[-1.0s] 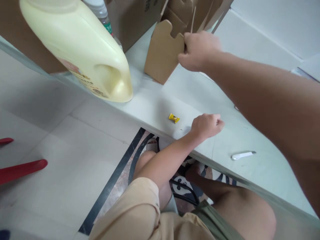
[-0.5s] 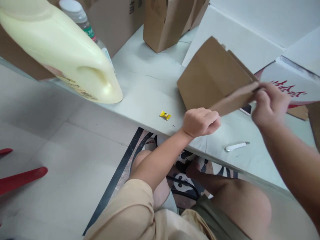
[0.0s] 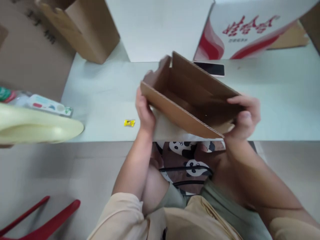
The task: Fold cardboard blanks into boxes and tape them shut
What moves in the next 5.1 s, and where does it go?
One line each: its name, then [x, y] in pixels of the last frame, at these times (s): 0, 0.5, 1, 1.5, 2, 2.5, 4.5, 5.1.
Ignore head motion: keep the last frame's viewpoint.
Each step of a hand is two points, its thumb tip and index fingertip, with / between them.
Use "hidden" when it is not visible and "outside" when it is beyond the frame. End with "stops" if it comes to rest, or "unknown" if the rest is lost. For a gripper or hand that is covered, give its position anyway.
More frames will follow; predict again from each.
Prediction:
small brown cardboard box: [187, 97] [200, 98] [197, 105] [192, 108] [196, 105] [196, 110] [198, 85] [188, 91]
right hand: [244, 114]/[223, 105] [247, 114]/[235, 100] [239, 113]/[232, 101] [226, 115]/[231, 110] [228, 113]/[244, 100] [234, 122]/[215, 114] [222, 120]/[217, 98] [203, 123]/[202, 106]

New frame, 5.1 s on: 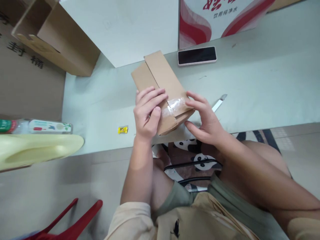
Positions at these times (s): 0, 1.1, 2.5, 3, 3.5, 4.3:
small brown cardboard box: [162, 92] [165, 91] [170, 90] [173, 91] [175, 92] [159, 93]
white utility knife: [219, 103] hidden [224, 137] [225, 133] [215, 98] [209, 96]
left hand: [161, 107]/[169, 96] [166, 113]/[173, 97] [169, 112]/[177, 101] [170, 113]/[176, 100] [171, 114]/[177, 101] [135, 109]/[142, 107]

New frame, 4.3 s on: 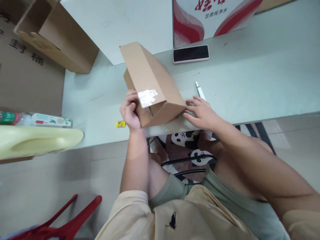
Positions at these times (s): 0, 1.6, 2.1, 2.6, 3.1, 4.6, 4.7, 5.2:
small brown cardboard box: [153, 87] [178, 84] [176, 92] [164, 89] [157, 84] outside [262, 3] [262, 3]
left hand: [130, 102]/[138, 100] [136, 93]/[139, 100] [145, 101]/[142, 102] [131, 95]/[133, 99] [119, 89]/[129, 93] [127, 85]/[140, 83] [126, 85]/[139, 83] [109, 95]/[122, 95]
right hand: [183, 114]/[181, 109] [216, 83]/[208, 92] [234, 83]/[212, 86] [228, 78]/[214, 86] [210, 82]/[203, 93] outside [278, 49]/[295, 46] [232, 97]/[232, 89]

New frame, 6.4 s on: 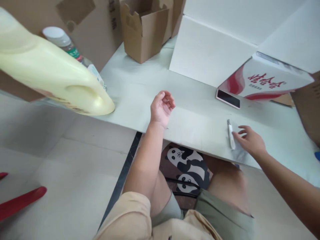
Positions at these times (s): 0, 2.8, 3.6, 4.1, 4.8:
small brown cardboard box: [145, 31] [214, 130] [213, 125] [200, 125] [191, 135]
white utility knife: [231, 135] [262, 151] [258, 148] [256, 148] [259, 155]
left hand: [163, 91]/[168, 95] [212, 98]/[200, 107] [211, 97]/[203, 103] [212, 92]/[204, 99] [218, 105]/[217, 102]
right hand: [232, 133]/[236, 130] [242, 136]/[238, 135] [240, 134]/[238, 133] [237, 133]/[231, 128] [247, 152]/[240, 140]

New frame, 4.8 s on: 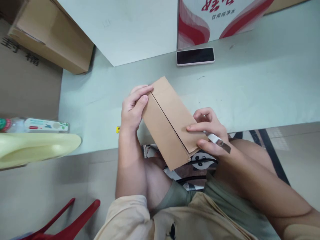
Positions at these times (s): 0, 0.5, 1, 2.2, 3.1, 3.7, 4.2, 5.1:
small brown cardboard box: [173, 123] [155, 114] [179, 64] [186, 100] [190, 105] [185, 101] [181, 105] [184, 102]
white utility knife: [216, 140] [217, 120] [220, 130] [250, 112] [290, 116] [221, 131] [218, 132] [224, 136]
left hand: [147, 96]/[152, 89] [116, 88]/[120, 85] [138, 89]/[156, 105] [167, 111]/[170, 96] [174, 121]/[180, 101] [183, 117]/[185, 98] [178, 121]/[183, 102] [180, 120]/[184, 101]
right hand: [195, 145]/[185, 131] [205, 113]/[195, 111] [209, 129]/[201, 103] [229, 106]/[221, 111] [285, 96]/[268, 101] [202, 126]/[198, 113] [198, 127]/[195, 114] [203, 128]/[201, 122]

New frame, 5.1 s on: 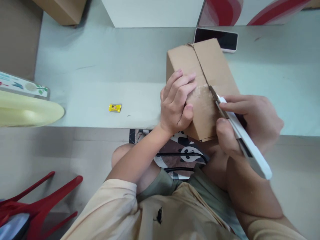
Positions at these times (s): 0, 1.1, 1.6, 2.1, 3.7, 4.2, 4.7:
small brown cardboard box: [201, 87] hidden [188, 70] [186, 68] [196, 75] [180, 91] [198, 75]
white utility knife: [241, 133] [278, 149] [250, 104] [216, 104] hidden hidden hidden
right hand: [217, 121]/[217, 113] [249, 132]/[232, 122] [235, 96]/[240, 87] [222, 108]/[219, 92] [252, 89]/[234, 105] [277, 85]/[248, 96] [243, 89]/[228, 84]

